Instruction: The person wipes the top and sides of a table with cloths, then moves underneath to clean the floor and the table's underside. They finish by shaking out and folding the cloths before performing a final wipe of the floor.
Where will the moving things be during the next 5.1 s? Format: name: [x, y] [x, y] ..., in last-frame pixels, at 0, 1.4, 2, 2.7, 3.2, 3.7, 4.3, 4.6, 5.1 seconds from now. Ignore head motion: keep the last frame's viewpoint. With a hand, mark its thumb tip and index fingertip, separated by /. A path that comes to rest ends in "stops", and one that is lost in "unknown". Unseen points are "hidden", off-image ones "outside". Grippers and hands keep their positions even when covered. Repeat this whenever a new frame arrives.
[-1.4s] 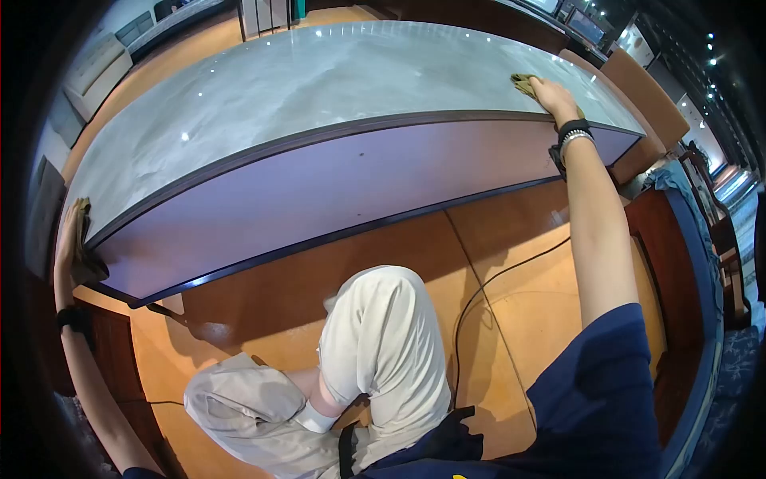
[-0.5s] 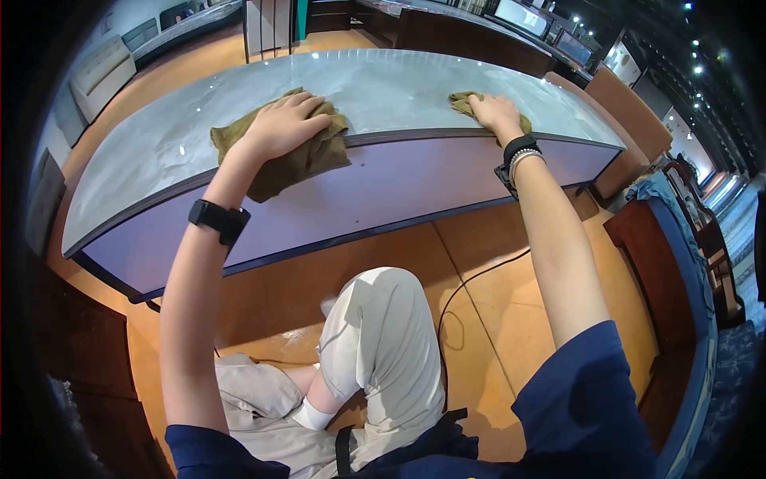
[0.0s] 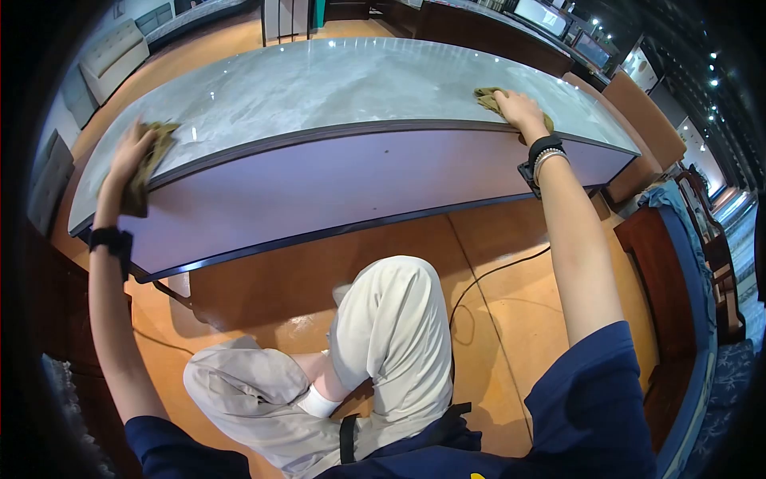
olive green cloth: [146, 165] [87, 213] [88, 208] [92, 206] [94, 203] [92, 224] [84, 219] [83, 217] [96, 234]
olive green cloth: [503, 105] [504, 94] [502, 103] [510, 114] [344, 156] [214, 178] [299, 173] [437, 166] [487, 166]
left hand: [151, 132]/[139, 116] [74, 194]/[73, 208] [75, 194]/[77, 208] [77, 196]/[80, 205] [76, 195]/[79, 203] [76, 197]/[81, 204] [73, 196]/[80, 200] [72, 194]/[81, 203] [91, 235]/[89, 228]
right hand: [498, 95]/[508, 96] [503, 91]/[503, 88] [499, 92]/[495, 88] [520, 115]/[525, 106] [322, 154]/[329, 120] [212, 206]/[170, 174] [294, 191]/[262, 189] [429, 173]/[405, 164] [478, 172]/[475, 149]

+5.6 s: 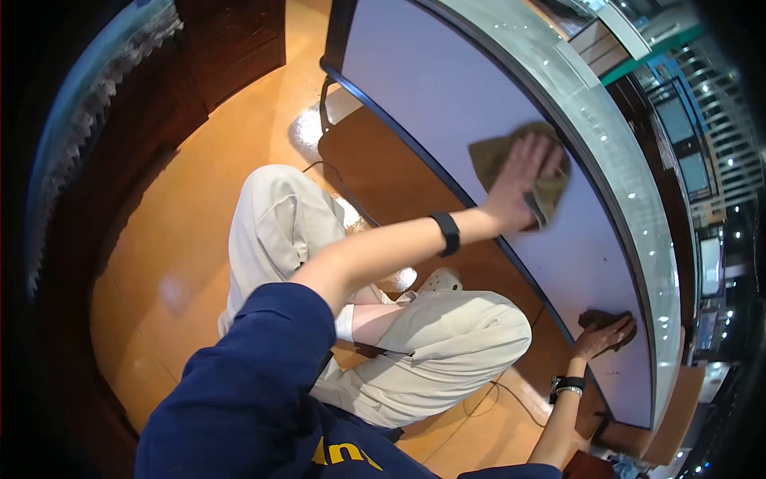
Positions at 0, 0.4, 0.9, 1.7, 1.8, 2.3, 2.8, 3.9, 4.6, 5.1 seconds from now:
olive green cloth: [522, 170] [454, 84] [374, 99] [486, 246] [487, 229] [551, 102] [593, 166] [448, 17] [462, 22] [482, 30]
olive green cloth: [608, 328] [606, 329] [602, 326] [618, 319] [643, 320] [640, 251] [637, 245] [639, 273] [652, 358] [600, 286]
left hand: [550, 195]/[560, 152] [474, 85]/[442, 31] [380, 94]/[351, 69] [485, 223]/[496, 221] [483, 198]/[497, 198] [573, 119]/[582, 101] [613, 215]/[618, 203] [454, 16]/[457, 5] [497, 21]/[482, 14] [511, 32]/[496, 18]
right hand: [603, 325]/[630, 315] [604, 329]/[628, 316] [605, 315]/[624, 316] [618, 318]/[642, 317] [647, 319]/[669, 329] [641, 243]/[653, 224] [640, 247]/[651, 228] [639, 259]/[649, 258] [656, 362]/[661, 359] [588, 288]/[609, 274]

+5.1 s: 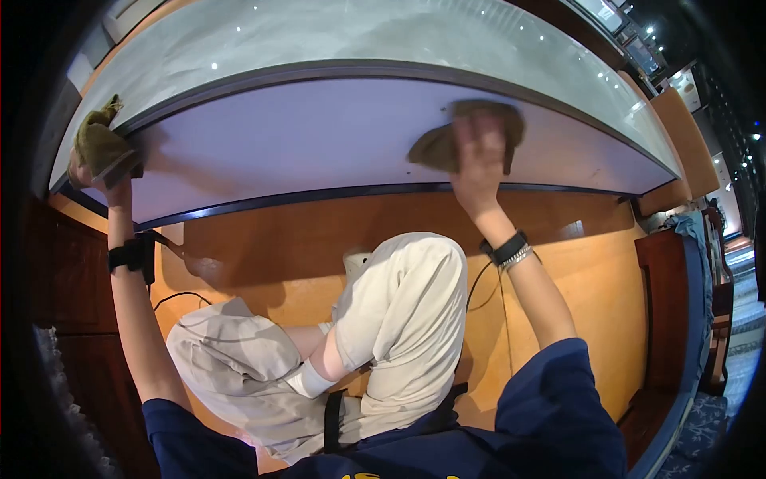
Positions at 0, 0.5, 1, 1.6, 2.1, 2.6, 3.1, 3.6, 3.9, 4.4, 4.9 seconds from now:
olive green cloth: [104, 146] [98, 153] [133, 139] [300, 150] [403, 130] [375, 189] [348, 197] [343, 199] [337, 199] [345, 199] [230, 219]
olive green cloth: [469, 137] [506, 192] [507, 149] [476, 187] [545, 152] [530, 161] [424, 192] [536, 204] [560, 204] [488, 198] [487, 241]
left hand: [114, 114]/[103, 120] [114, 129]/[109, 111] [158, 133]/[138, 118] [329, 160]/[334, 129] [426, 153]/[456, 120] [389, 198]/[407, 189] [363, 202]/[382, 189] [357, 211]/[376, 198] [345, 211]/[371, 201] [365, 206]/[386, 194] [240, 231]/[259, 211]
right hand: [463, 149]/[462, 118] [504, 209]/[484, 196] [491, 154]/[475, 138] [469, 207]/[449, 197] [540, 159]/[540, 140] [525, 168]/[520, 145] [420, 217]/[406, 200] [540, 211]/[541, 193] [572, 197]/[570, 190] [505, 191]/[503, 184] [500, 223]/[486, 221]

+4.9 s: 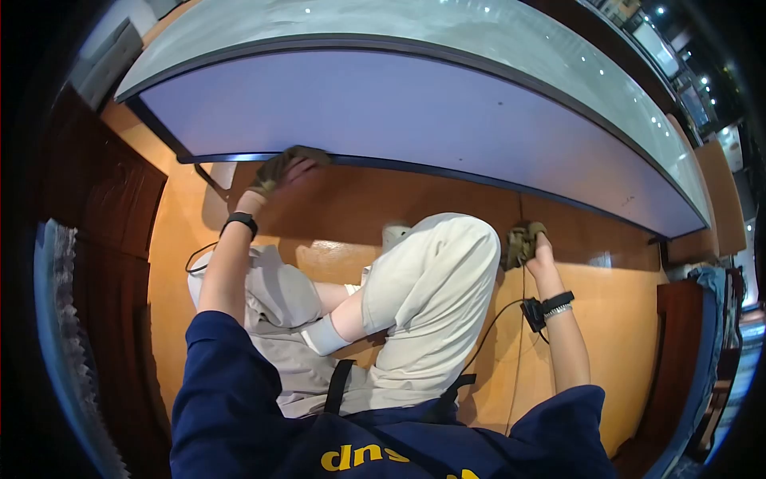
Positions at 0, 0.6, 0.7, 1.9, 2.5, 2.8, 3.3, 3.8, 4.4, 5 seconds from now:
olive green cloth: [287, 168] [126, 142] [119, 106] [157, 57] [164, 52] [160, 56] [156, 60] [158, 59] [154, 59] [148, 59]
olive green cloth: [521, 244] [618, 154] [616, 102] [662, 161] [610, 102] [432, 24] [402, 28] [649, 144] [653, 150] [654, 149]
left hand: [293, 181]/[317, 166] [113, 144]/[106, 128] [101, 98]/[93, 84] [166, 37]/[169, 38] [171, 34]/[166, 42] [169, 37]/[164, 43] [168, 37]/[156, 45] [166, 40]/[166, 42] [155, 34]/[151, 54] [154, 42]/[147, 65]
right hand: [536, 230]/[523, 225] [625, 155]/[642, 137] [611, 92]/[630, 73] [660, 145]/[657, 136] [599, 88]/[595, 75] [391, 23]/outside [383, 50]/[361, 7] [647, 135]/[648, 127] [652, 137]/[661, 144] [652, 139]/[661, 143]

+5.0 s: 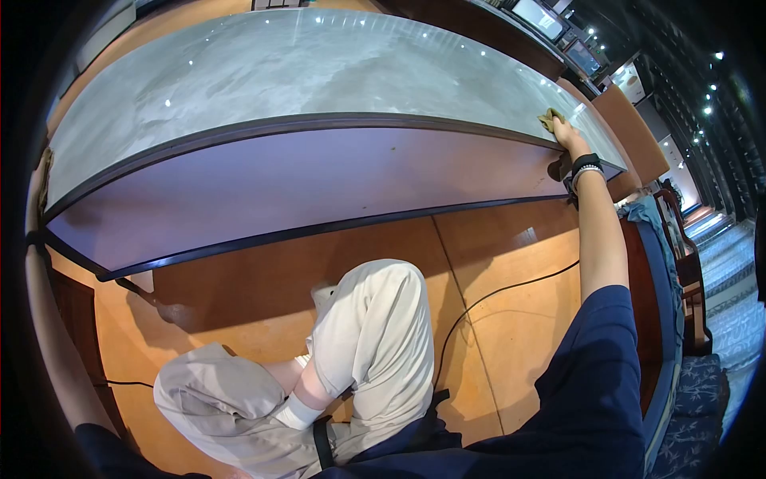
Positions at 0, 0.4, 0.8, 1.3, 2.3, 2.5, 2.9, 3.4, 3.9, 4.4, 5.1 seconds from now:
olive green cloth: hidden hidden hidden hidden [167, 141] [160, 145] [139, 166] [130, 182] [210, 176] [144, 195] [129, 199]
olive green cloth: [553, 126] [553, 125] [553, 125] [553, 124] [296, 108] [295, 107] [324, 117] [329, 118] [330, 117] [343, 117] [210, 126]
right hand: [550, 118]/[559, 117] [551, 118]/[559, 118] [552, 118]/[560, 118] [552, 119]/[561, 120] [257, 131]/[253, 79] [274, 130]/[258, 80] [329, 130]/[279, 98] [321, 127]/[279, 95] [324, 127]/[286, 95] [339, 121]/[302, 88] [187, 153]/[167, 120]

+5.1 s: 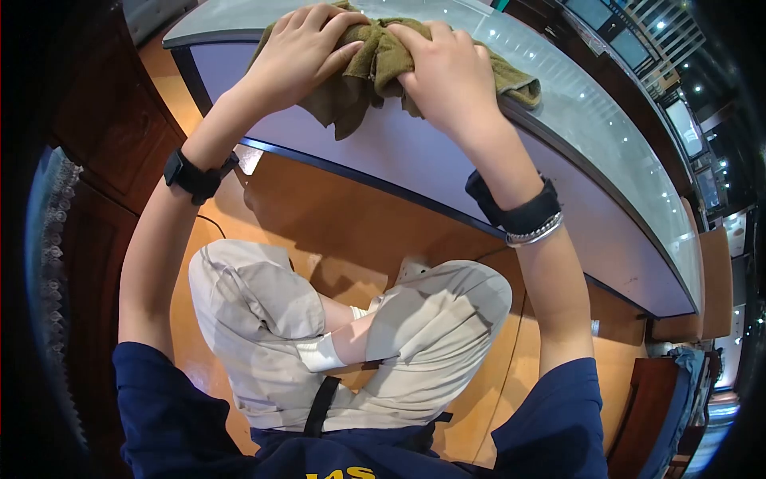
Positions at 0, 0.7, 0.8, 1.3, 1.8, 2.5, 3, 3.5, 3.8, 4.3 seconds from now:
olive green cloth: [437, 66] [524, 122] [523, 122] [586, 174] [612, 210] [608, 209] stops
left hand: [358, 43]/[369, 15] [353, 45]/[359, 19] [356, 45]/[355, 18] [354, 48]/[355, 18] [349, 47]/[359, 19] [346, 53]/[356, 22] [345, 55]/[351, 25] [344, 54]/[351, 25] [343, 54]/[352, 24] [349, 55]/[358, 23]
right hand: [402, 73]/[401, 35] [498, 127]/[497, 89] [501, 126]/[501, 89] [575, 172]/[579, 145] [611, 205]/[626, 187] [609, 203]/[625, 188] stops

